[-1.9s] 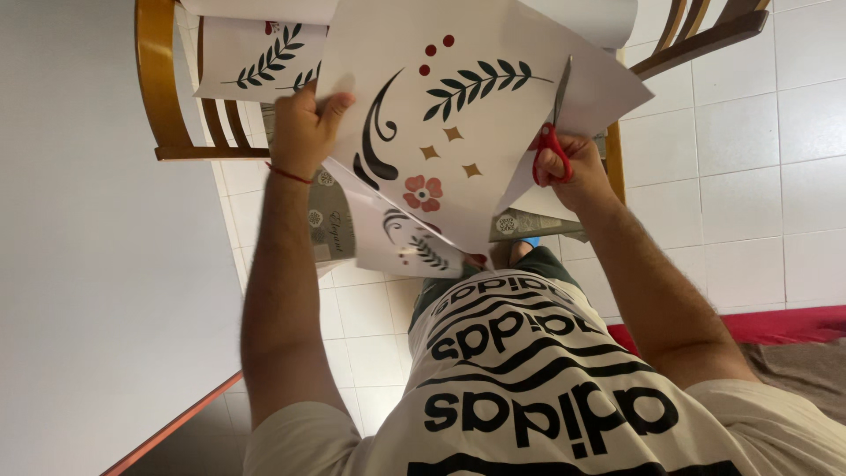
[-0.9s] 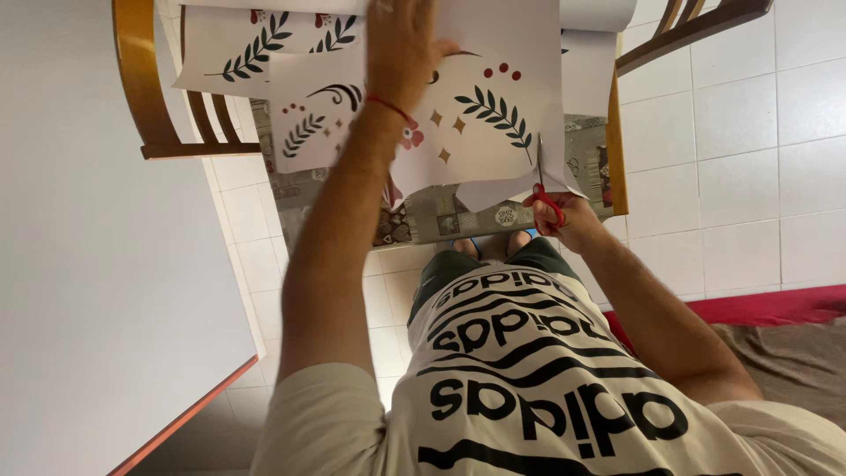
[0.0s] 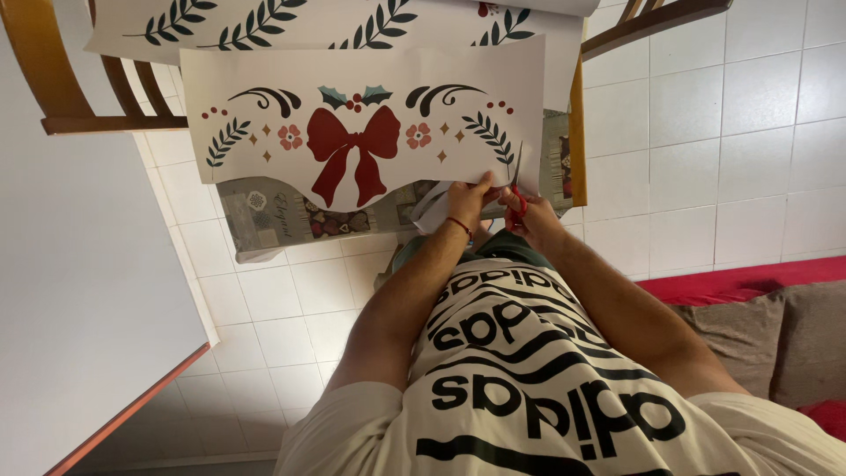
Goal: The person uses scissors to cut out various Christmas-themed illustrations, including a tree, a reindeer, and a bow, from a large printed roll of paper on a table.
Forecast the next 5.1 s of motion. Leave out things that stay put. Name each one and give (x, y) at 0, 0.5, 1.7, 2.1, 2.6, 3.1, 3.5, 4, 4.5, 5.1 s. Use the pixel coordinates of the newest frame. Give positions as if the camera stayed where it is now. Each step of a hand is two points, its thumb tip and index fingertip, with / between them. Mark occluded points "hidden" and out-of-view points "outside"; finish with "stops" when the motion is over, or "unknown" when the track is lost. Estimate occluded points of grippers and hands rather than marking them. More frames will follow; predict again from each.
red-handled scissors: (516, 189) (510, 185) (507, 181) (497, 188) (490, 198) (444, 150) (479, 179) (474, 173) (469, 179) (445, 131)
paper sheet with red bow illustration: (357, 128) (356, 132) (353, 139) (344, 136) (344, 131) (322, 127) (320, 128) (312, 131) (313, 136) (319, 138)
left hand: (492, 170)/(490, 176) (486, 181)/(483, 189) (472, 202)/(469, 206) (448, 212)/(445, 211) (438, 208)/(419, 197) (413, 212)/(382, 192) (398, 197)/(390, 203) (397, 202)/(399, 210) (400, 203)/(401, 209) (404, 205)/(397, 210)
right hand: (500, 183)/(502, 205) (497, 180)/(501, 200) (492, 175)/(498, 194) (481, 190)/(498, 208) (480, 204)/(486, 222) (424, 184)/(426, 175) (459, 173)/(476, 207) (456, 165)/(471, 195) (457, 188)/(475, 200) (429, 144)/(455, 160)

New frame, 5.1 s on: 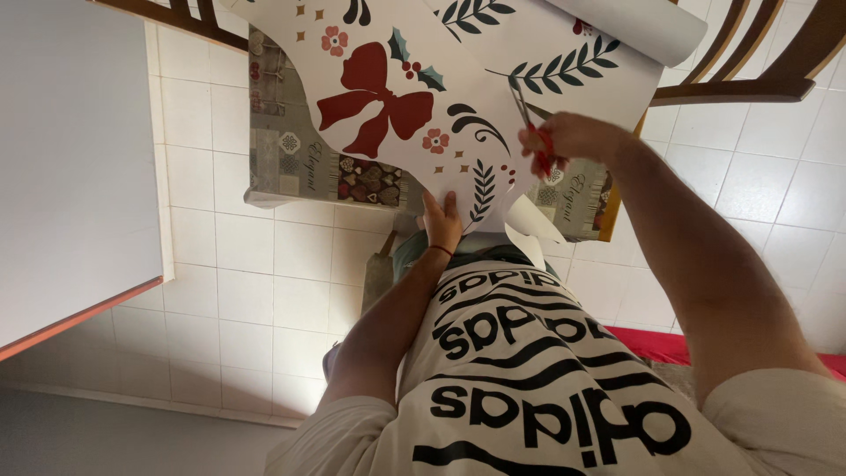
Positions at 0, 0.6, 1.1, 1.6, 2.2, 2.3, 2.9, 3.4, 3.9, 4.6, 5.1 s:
red-handled scissors: (531, 128) (536, 167) (522, 164) (525, 155) (534, 147) (532, 146) (534, 163) (542, 188) (526, 172) (524, 164) (515, 164)
paper sheet with red bow illustration: (387, 97) (379, 89) (381, 91) (385, 95) (399, 107) (398, 108) (407, 100) (416, 78) (470, 70) (450, 84) (448, 98)
left hand: (451, 190)/(440, 192) (439, 186)/(440, 191) (446, 186)/(444, 193) (457, 190)/(449, 199) (456, 192)/(443, 193) (457, 196)/(443, 195) (460, 207)/(443, 192) (453, 216)/(439, 203) (440, 191)/(426, 176) (436, 194)/(431, 188) (430, 210)/(425, 207)
right hand: (514, 135)/(526, 159) (522, 158)/(528, 201) (508, 167)/(521, 191) (509, 162)/(531, 180) (520, 149)/(538, 176) (517, 147)/(531, 173) (519, 174)/(542, 193) (529, 208)/(537, 211) (511, 175)/(519, 196) (521, 156)/(517, 187) (506, 150)/(514, 184)

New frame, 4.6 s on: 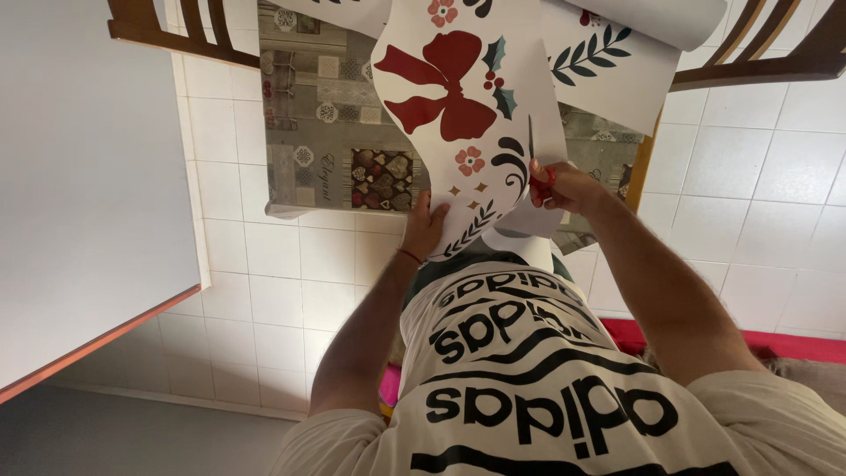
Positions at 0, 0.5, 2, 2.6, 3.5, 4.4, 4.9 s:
red-handled scissors: (534, 164) (524, 164) (524, 160) (531, 151) (559, 109) (572, 95) (566, 110)
paper sheet with red bow illustration: (455, 89) (453, 103) (458, 107) (461, 107) (475, 96) (465, 123) (470, 139)
left hand: (446, 199)/(441, 193) (441, 215)/(436, 211) (407, 123)/(395, 126) (400, 128)/(391, 117) (404, 106)/(402, 105) (397, 123)/(394, 126) (431, 35)/outside
right hand: (530, 156)/(528, 187) (514, 151)/(524, 185) (494, 173)/(503, 178) (498, 149)/(503, 166) (531, 109)/(529, 124) (540, 87)/(538, 104) (530, 132)/(527, 118)

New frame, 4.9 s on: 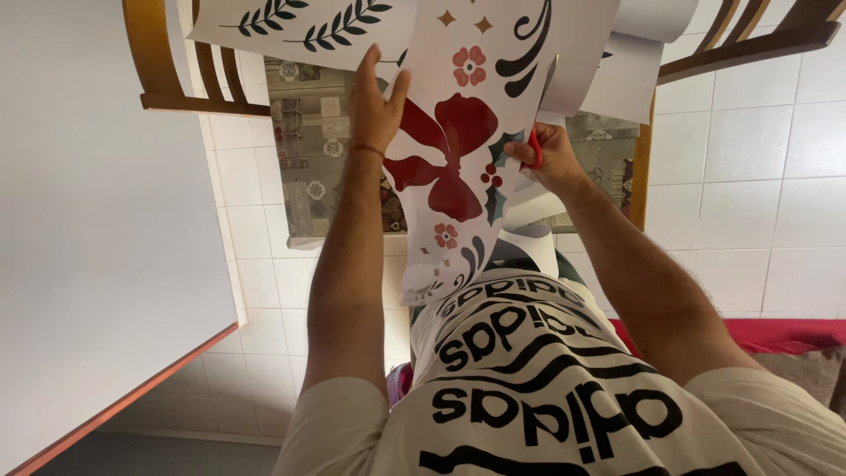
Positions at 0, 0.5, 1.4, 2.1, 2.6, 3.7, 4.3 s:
red-handled scissors: (538, 122) (552, 125) (554, 126) (547, 132) (542, 134) (540, 153) (568, 139)
paper sheet with red bow illustration: (453, 160) (461, 172) (441, 170) (422, 172) (409, 178) (360, 181) (371, 170)
left hand: (405, 73)/(376, 46) (420, 47)/(417, 66) (435, 56)/(417, 64) (430, 72)/(406, 69) (422, 89)/(407, 92) (406, 94)/(394, 98) (432, 100)/(421, 96)
right hand: (507, 147)/(504, 133) (527, 146)/(524, 148) (538, 149)/(530, 161) (521, 155)/(526, 161) (511, 150)/(522, 162) (513, 177)/(518, 175) (548, 174)/(551, 159)

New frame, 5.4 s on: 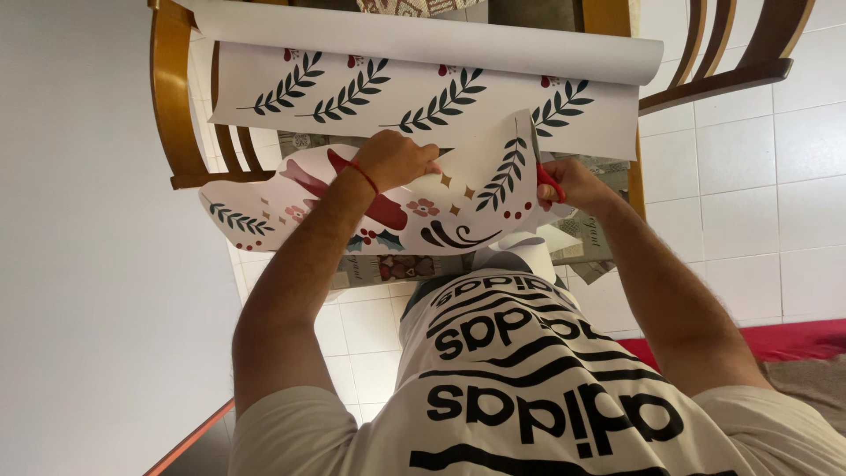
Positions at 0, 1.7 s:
red-handled scissors: (542, 168) (545, 243)
white paper offcut strip: (522, 251) (525, 213)
right hand: (530, 195)/(535, 193) (523, 252)/(543, 228)

